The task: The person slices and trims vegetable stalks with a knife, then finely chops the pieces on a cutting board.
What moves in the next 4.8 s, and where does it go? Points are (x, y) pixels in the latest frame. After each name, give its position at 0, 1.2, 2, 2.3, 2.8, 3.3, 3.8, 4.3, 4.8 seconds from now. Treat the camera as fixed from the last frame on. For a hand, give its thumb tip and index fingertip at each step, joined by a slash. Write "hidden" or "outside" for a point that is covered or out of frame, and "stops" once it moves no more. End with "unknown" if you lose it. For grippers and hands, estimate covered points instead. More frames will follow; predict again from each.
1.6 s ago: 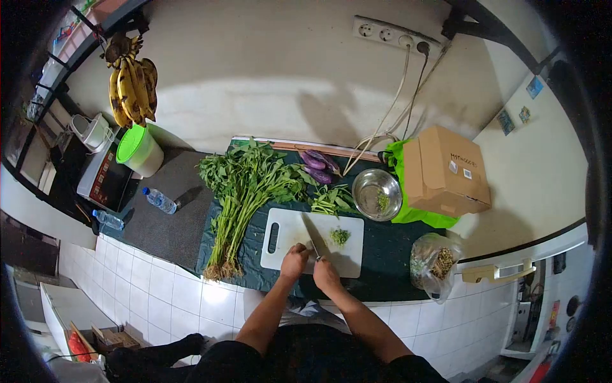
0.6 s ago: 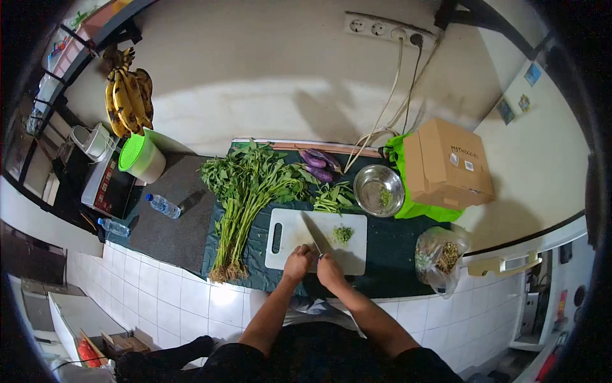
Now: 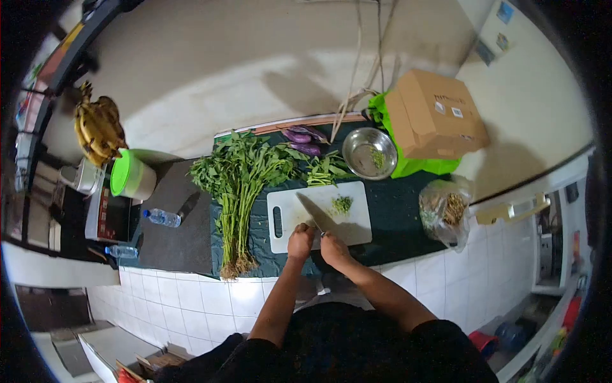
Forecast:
left hand: (312, 235)/(313, 231) (311, 228)/(312, 225) (311, 228)/(311, 225) (310, 229)/(310, 225) (310, 227)/(310, 221) (308, 229)/(306, 225) (310, 224)/(309, 220) stops
right hand: (324, 238)/(328, 240) (325, 255)/(329, 254) (323, 253)/(327, 253) (322, 248)/(326, 245) (320, 250)/(326, 248) (320, 249)/(328, 248) (321, 245)/(329, 246) (316, 243)/(321, 247) (317, 243)/(322, 246)

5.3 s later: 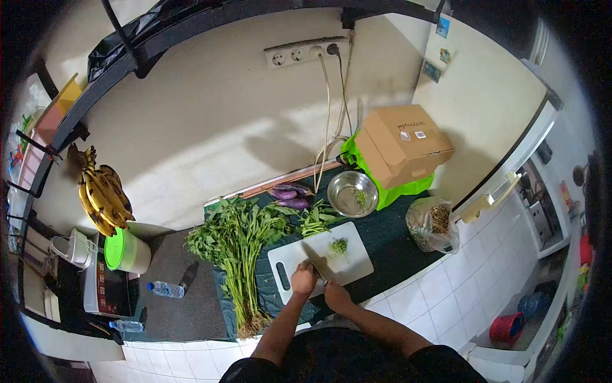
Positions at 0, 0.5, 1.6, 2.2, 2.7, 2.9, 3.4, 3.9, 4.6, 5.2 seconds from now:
kitchen knife with black handle: (317, 267) (344, 265) (320, 279) (342, 272) (343, 270) (343, 269) (341, 265) (335, 238) (305, 216) (307, 213)
short green vegetable stalk: hidden hidden hidden hidden (312, 206) (312, 204) (303, 212) (300, 235) (303, 242) (308, 245)
left hand: (317, 272)/(312, 265) (325, 274)/(326, 269) (293, 265)/(295, 260) (312, 229)/(313, 222) (309, 220)/(309, 213) (308, 220)/(310, 212) (303, 220)/(304, 217) (303, 236)/(302, 234) (307, 247)/(305, 240) (316, 247)/(309, 243)
right hand: (327, 286)/(331, 288) (348, 286)/(355, 285) (332, 296)/(341, 293) (348, 290)/(357, 287) (352, 289)/(361, 285) (353, 287)/(362, 283) (352, 279)/(360, 277) (349, 250)/(358, 258) (338, 241)/(325, 240) (339, 241)/(323, 250)

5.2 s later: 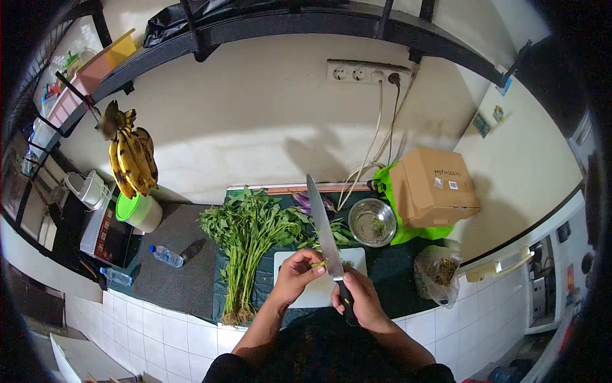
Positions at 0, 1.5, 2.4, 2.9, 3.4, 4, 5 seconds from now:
kitchen knife with black handle: (326, 237) (322, 248) (320, 253) (314, 254) (315, 268) (315, 272) (316, 266)
short green vegetable stalk: (318, 265) (322, 273) (324, 278) stops
left hand: (324, 269)/(319, 263) (325, 277)/(317, 264) (323, 281)/(324, 273) (321, 280)/(319, 275) (319, 283)/(318, 275) (319, 285)/(317, 278) (323, 286)/(320, 277)
right hand: (348, 272)/(330, 275) (348, 289)/(333, 275) (348, 294)/(335, 279) (346, 293)/(333, 278) (339, 296)/(328, 279) (336, 299)/(327, 283) (338, 294)/(329, 281)

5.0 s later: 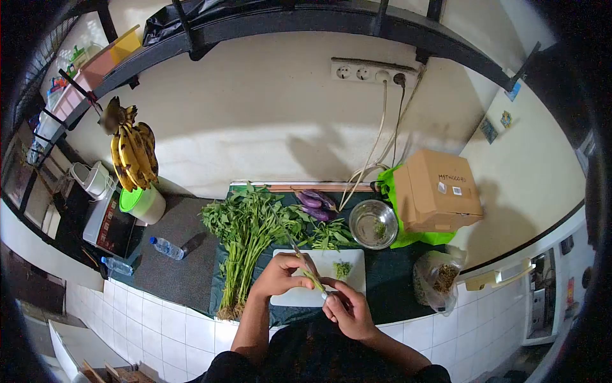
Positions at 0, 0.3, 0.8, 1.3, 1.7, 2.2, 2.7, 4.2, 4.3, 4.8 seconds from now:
kitchen knife with black handle: (308, 267) (306, 267) (306, 269) (304, 258) (306, 269) (306, 272) (310, 253) (315, 248) (330, 245) (332, 245)
short green vegetable stalk: (315, 281) (314, 282) (316, 286) (318, 285) (317, 290) (317, 292) (320, 289) (316, 282) (314, 273) (300, 259)
left hand: (314, 288)/(312, 278) (309, 285)/(310, 277) (311, 288)/(311, 282) (308, 283)/(307, 275) (312, 285)/(305, 259) (312, 287)/(303, 263) (308, 282)/(306, 262) (304, 280)/(306, 265) (303, 271)/(304, 261) (301, 259)/(300, 257)
right hand: (328, 297)/(321, 283) (328, 298)/(321, 280) (326, 299)/(318, 282) (329, 299)/(319, 284) (326, 301)/(317, 281) (322, 304)/(316, 283) (330, 300)/(316, 281) (332, 295)/(322, 278) (341, 291)/(331, 274) (341, 290)/(332, 275)

